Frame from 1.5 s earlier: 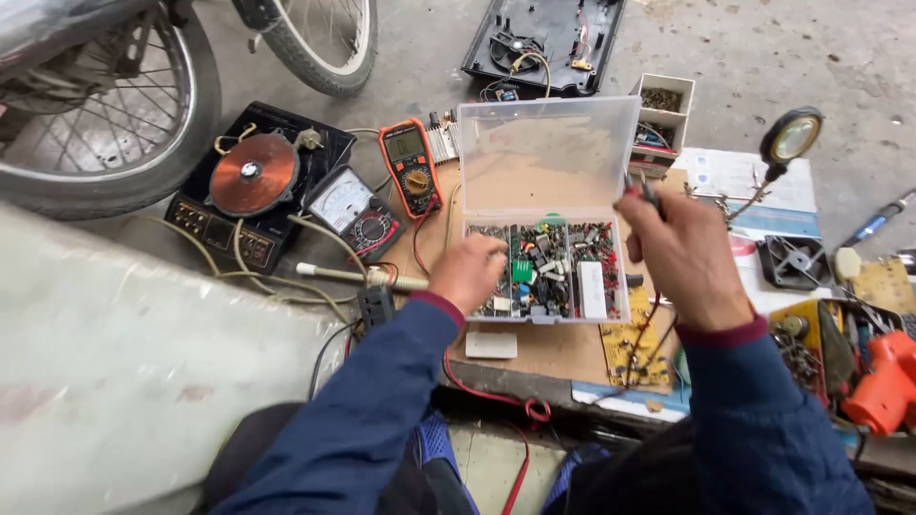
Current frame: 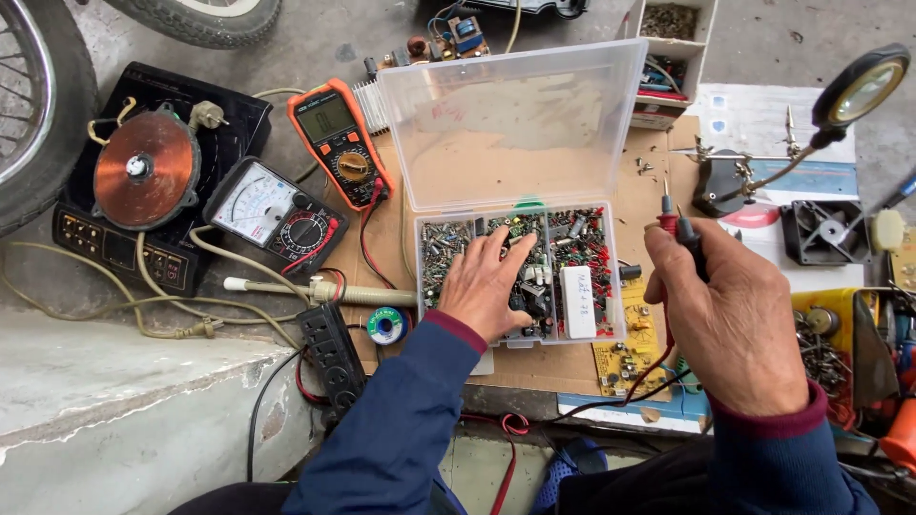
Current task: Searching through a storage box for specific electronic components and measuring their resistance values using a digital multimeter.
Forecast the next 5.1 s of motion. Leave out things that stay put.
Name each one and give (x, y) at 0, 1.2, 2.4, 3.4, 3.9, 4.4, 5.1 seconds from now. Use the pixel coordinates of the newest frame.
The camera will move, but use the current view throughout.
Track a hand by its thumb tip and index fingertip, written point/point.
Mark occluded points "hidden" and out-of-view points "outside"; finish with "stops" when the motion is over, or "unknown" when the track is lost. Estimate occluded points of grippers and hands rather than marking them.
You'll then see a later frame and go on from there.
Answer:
red multimeter probe: (668, 223) (666, 230) (609, 242) (594, 244) stops
black multimeter probe: (690, 240) (688, 245) (633, 257) (619, 259) stops
left hand: (523, 323)/(530, 236) (527, 288)/(549, 264) (469, 291)/(465, 262) (467, 295)/(455, 263) (477, 298)/(454, 279) (480, 293)/(464, 294) (463, 293)/(412, 256)
right hand: (660, 241)/(649, 260) (658, 247)/(653, 272) (611, 264)/(615, 276) (595, 264)/(603, 272) (594, 268)/(605, 268) (593, 266)/(604, 277) (591, 267)/(604, 279)

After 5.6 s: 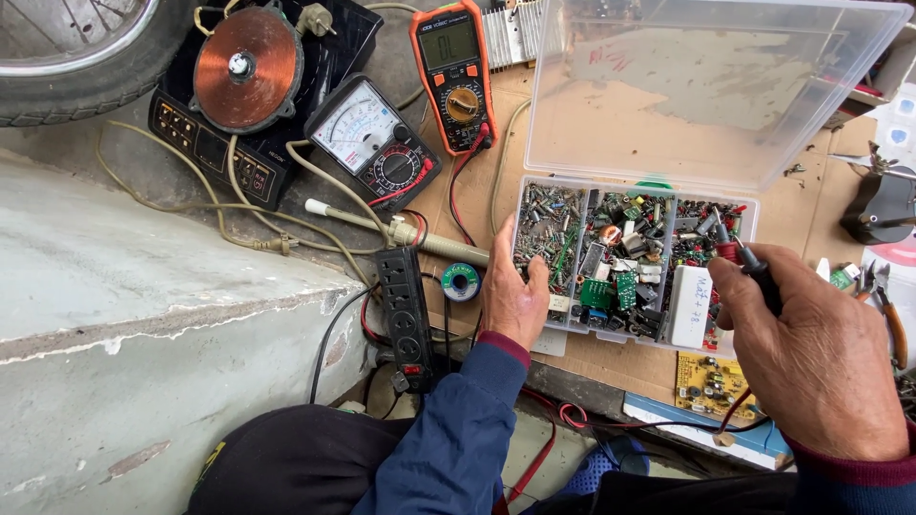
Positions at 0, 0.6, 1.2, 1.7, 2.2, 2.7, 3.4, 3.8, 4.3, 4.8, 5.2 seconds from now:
red multimeter probe: (727, 250) (723, 253) (725, 253) (725, 254) (727, 254) (725, 254) (725, 255) (724, 255) (721, 255) (697, 261) (693, 266)
black multimeter probe: (759, 273) (755, 275) (758, 277) (759, 278) (761, 279) (760, 279) (759, 280) (758, 279) (757, 279) (728, 281) (721, 283)
left hand: (533, 265)/(512, 218) (553, 266)/(513, 218) (547, 257)/(515, 217) (538, 248)/(520, 222) (537, 242)/(522, 224) (543, 252)/(524, 222) (526, 244)/(523, 225) (523, 250)/(523, 222) (535, 244)/(529, 220) (543, 255)/(530, 218) (529, 252)/(516, 216)
right hand: (730, 269)/(735, 286) (727, 275)/(736, 280) (727, 274)/(736, 285) (731, 274)/(737, 284) (730, 273)/(735, 285) (733, 275)/(738, 283) (731, 275)/(737, 286) (729, 275)/(737, 287) (727, 276)/(736, 284) (703, 280)/(716, 271) (699, 284)/(711, 278)

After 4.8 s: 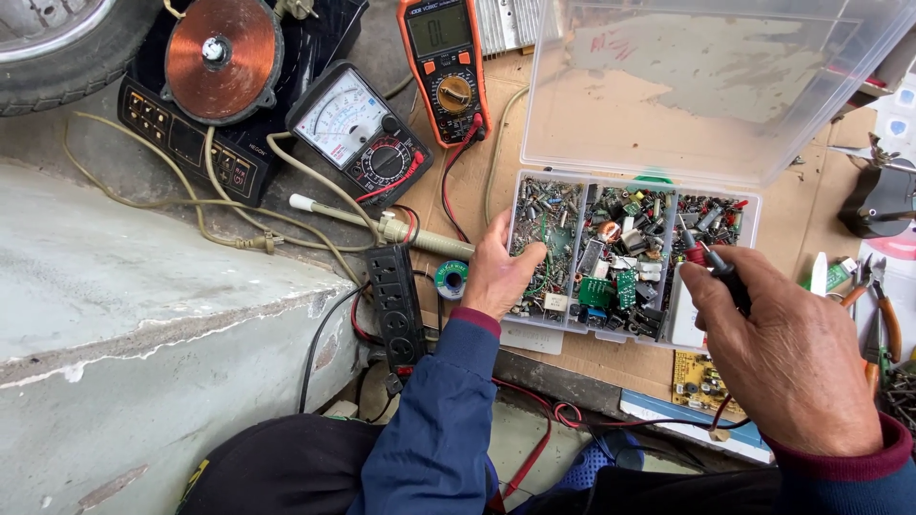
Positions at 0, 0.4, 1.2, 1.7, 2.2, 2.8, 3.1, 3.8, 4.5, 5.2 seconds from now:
red multimeter probe: (696, 256) (691, 261) (684, 264) (685, 263) (683, 263) (692, 271) (689, 282) (575, 330) (556, 328) (557, 330)
black multimeter probe: (727, 278) (720, 279) (716, 284) (716, 282) (714, 283) (717, 286) (710, 292) (599, 333) (575, 328) (576, 325)
small resistor: hidden hidden hidden hidden hidden (512, 227) (529, 219) (542, 261) (537, 260) (539, 272)
left hand: (537, 250)/(523, 211) (522, 246)/(509, 210) (536, 251)/(531, 228) (544, 253)/(529, 223) (535, 241)/(533, 229) (529, 232)/(524, 234) (526, 230)/(525, 226) (525, 270)/(524, 257) (525, 267)/(524, 254) (524, 286)/(530, 267)
right hand: (702, 276)/(715, 267) (697, 280)/(710, 274) (693, 283)/(706, 276) (694, 282)/(708, 274) (694, 285)/(713, 271) (698, 294)/(706, 287) (697, 302)/(705, 286) (566, 341)/(566, 381) (550, 332)/(555, 379) (554, 335)/(553, 365)

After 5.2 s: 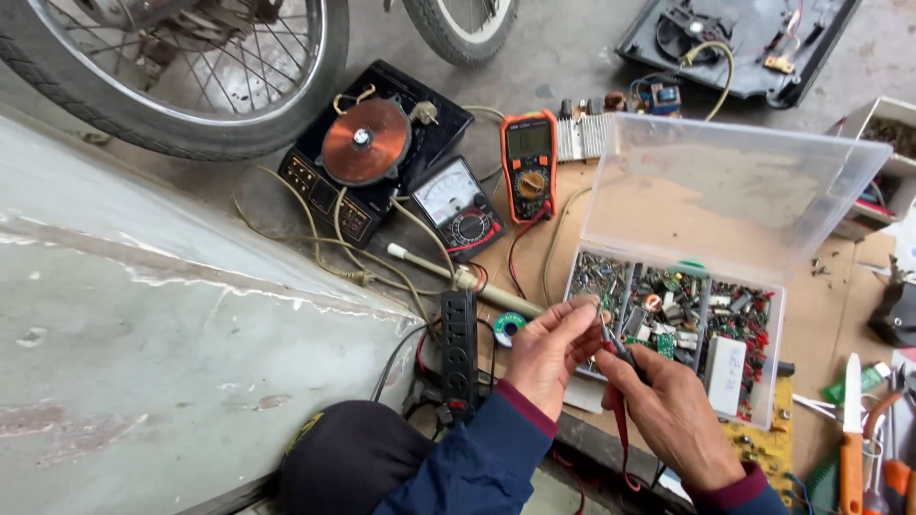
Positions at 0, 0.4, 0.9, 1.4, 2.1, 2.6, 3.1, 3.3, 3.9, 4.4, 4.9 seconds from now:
red multimeter probe: (610, 358) (612, 355) (609, 361) (597, 352) (599, 359) (601, 375) (605, 376) (605, 376) (605, 378) (605, 379) (620, 371)
black multimeter probe: (625, 355) (628, 356) (627, 352) (665, 343) (637, 366) (640, 375) (645, 378) (646, 377) (647, 378) (648, 378) (667, 376)
small resistor: (598, 306) (604, 309) (609, 314) (606, 312) (608, 316) (612, 325) (617, 329) (617, 326) (618, 327) (619, 327) (643, 326)
left hand: (586, 314)/(591, 303) (596, 325)/(596, 307) (601, 334)/(603, 295) (599, 327)/(595, 300) (610, 334)/(602, 311) (602, 341)/(606, 327) (607, 344)/(609, 329) (609, 346)/(610, 328) (611, 346)/(611, 325) (613, 347)/(614, 327) (627, 341)/(637, 322)
right hand: (607, 359)/(604, 389) (609, 356)/(602, 383) (606, 354)/(599, 377) (627, 343)/(634, 320) (632, 331)/(616, 312) (639, 342)/(615, 319) (642, 343)/(619, 321) (646, 344)/(621, 320) (646, 343)/(622, 321) (648, 345)/(621, 322) (675, 345)/(652, 319)

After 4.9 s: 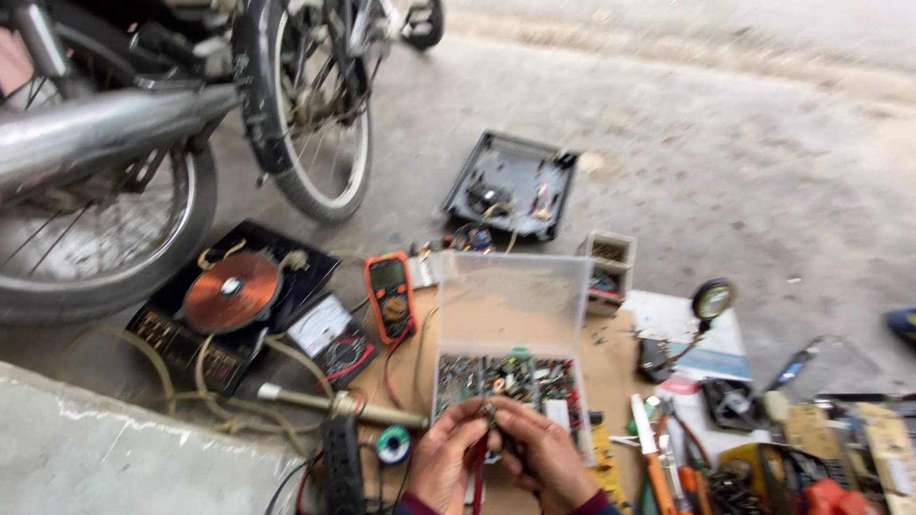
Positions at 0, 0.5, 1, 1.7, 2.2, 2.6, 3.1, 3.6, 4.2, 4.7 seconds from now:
red multimeter probe: (479, 455) hidden hidden hidden hidden (462, 429) hidden hidden (462, 431) (463, 432)
black multimeter probe: (510, 443) (511, 439) (500, 426) (495, 414) (489, 416) (498, 415) stops
small resistor: (485, 409) (491, 399) (476, 386) (468, 377) (463, 381) (471, 378) stops
left hand: (478, 426)/(483, 408) (479, 414)/(488, 394) (465, 403)/(470, 381) (460, 396)/(463, 375) (454, 398)/(457, 375) (460, 395)/(463, 375) stops
right hand: (507, 416)/(489, 400) (512, 419)/(494, 401) (503, 406)/(482, 388) (493, 390)/(477, 377) (489, 397)/(472, 384) (495, 391)/(479, 376) stops

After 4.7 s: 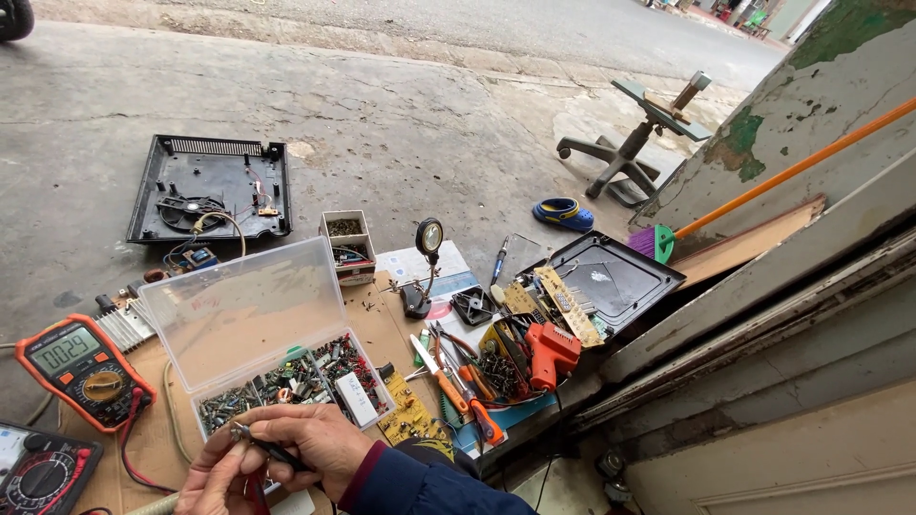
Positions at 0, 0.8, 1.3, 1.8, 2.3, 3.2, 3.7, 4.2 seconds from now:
black multimeter probe: (276, 452) (277, 449) (277, 449) (276, 447) (279, 448) (281, 446) (269, 422) (264, 439)
left hand: (236, 452)/(234, 433) (243, 453)/(240, 429) (243, 448)/(238, 427) (244, 449)/(242, 429) (247, 450)/(245, 430) (248, 449)/(246, 429) (247, 451)/(241, 437) (255, 476)/(245, 451)
right hand: (262, 428)/(239, 425) (264, 425)/(238, 423) (263, 426)/(242, 421) (264, 427)/(239, 417) (268, 428)/(244, 421) (271, 424)/(246, 418) (258, 432)/(260, 409) (274, 445)/(268, 435)

